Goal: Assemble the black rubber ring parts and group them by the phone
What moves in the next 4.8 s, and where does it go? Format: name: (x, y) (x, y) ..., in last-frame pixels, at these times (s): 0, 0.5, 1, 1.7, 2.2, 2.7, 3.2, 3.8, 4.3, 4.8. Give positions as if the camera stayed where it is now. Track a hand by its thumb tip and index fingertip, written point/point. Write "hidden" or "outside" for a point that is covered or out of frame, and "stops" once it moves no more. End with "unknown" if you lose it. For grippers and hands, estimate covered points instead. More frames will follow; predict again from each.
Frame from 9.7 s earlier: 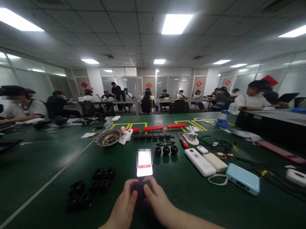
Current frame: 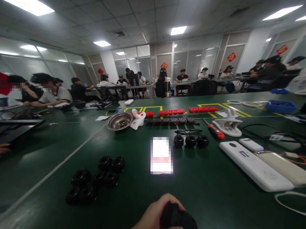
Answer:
black ring assembly: (177, 218) (174, 216) (158, 200) (165, 205) (160, 202) (164, 199) (160, 196) (161, 201) (162, 201) (161, 197)
left hand: outside/(183, 214) outside/(185, 215) (157, 198)/(166, 191) (162, 196)/(169, 192) (162, 202)/(173, 198) (163, 190)/(169, 193) (163, 192)/(165, 189) (167, 201)/(167, 193) (168, 203)/(167, 189) (167, 201)/(166, 185)

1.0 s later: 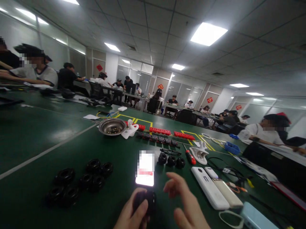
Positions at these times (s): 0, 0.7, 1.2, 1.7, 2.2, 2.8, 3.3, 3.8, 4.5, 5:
black ring assembly: (145, 204) (149, 208) (147, 205) (149, 204) (146, 201) (146, 205) (147, 206) (146, 203) (147, 210) (147, 208)
left hand: (147, 199)/(150, 199) (150, 200)/(151, 201) (151, 203)/(154, 205) (151, 195)/(151, 202) (150, 198)/(149, 198) (153, 205)/(150, 201) (153, 207)/(151, 198) (152, 205)/(150, 194) (153, 211)/(152, 196) (154, 216)/(151, 200)
right hand: (172, 223)/(164, 189) (150, 221)/(153, 201) (150, 223)/(146, 207) (155, 216)/(152, 193) (153, 217)/(152, 198) (154, 223)/(156, 189) (157, 212)/(156, 195) (161, 206)/(157, 210) (155, 211)/(158, 222) (157, 213)/(157, 223)

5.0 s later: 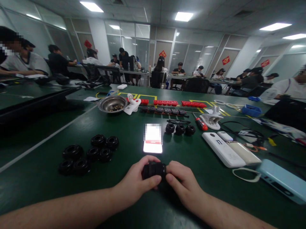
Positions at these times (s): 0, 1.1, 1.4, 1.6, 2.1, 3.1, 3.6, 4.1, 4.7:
left hand: (162, 178)/(159, 165) (157, 170)/(156, 161) (158, 169)/(157, 161) (159, 175)/(157, 164) (162, 180)/(161, 164) (158, 171)/(155, 157) (158, 177)/(155, 158) (155, 171)/(149, 151) (152, 171)/(151, 152)
right hand: (164, 175)/(165, 183) (161, 183)/(162, 168) (163, 178)/(160, 165) (159, 187)/(160, 164) (157, 196)/(157, 166) (159, 180)/(158, 167) unknown

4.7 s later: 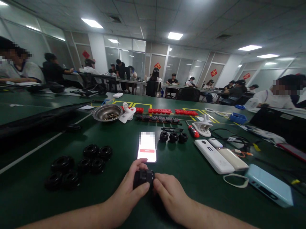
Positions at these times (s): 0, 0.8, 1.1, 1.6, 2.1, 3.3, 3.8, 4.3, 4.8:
black ring assembly: (144, 181) (147, 185) (144, 183) (145, 175) (150, 167) (148, 177) (151, 176) (149, 178) (149, 185)
left hand: (145, 181)/(144, 161) (149, 176)/(148, 168) (148, 186)/(144, 163) (147, 174)/(144, 160) (153, 164)/(151, 158) (152, 169)/(152, 168) (151, 168)/(151, 166) (151, 173)/(153, 169) (152, 184)/(152, 173)
right hand: (151, 180)/(154, 192) (144, 202)/(149, 180) (150, 185)/(153, 190) (150, 180)/(153, 185) (163, 162)/(153, 164) (157, 186)/(157, 160) (157, 184)/(155, 170) (157, 183)/(158, 180) (158, 176)/(161, 189)

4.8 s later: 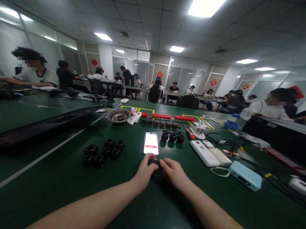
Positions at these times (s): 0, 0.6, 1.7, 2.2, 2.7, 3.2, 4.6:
left hand: (156, 165)/(156, 158) (158, 161)/(156, 157) (158, 160)/(157, 157) (156, 159)/(155, 156) (156, 159)/(155, 156) (156, 157)/(156, 157) (156, 154)/(157, 157)
right hand: (161, 160)/(163, 169) (161, 160)/(159, 159) (161, 161)/(160, 158) (160, 164)/(159, 155) (160, 167)/(159, 153) (160, 169)/(158, 155) (159, 168)/(157, 157)

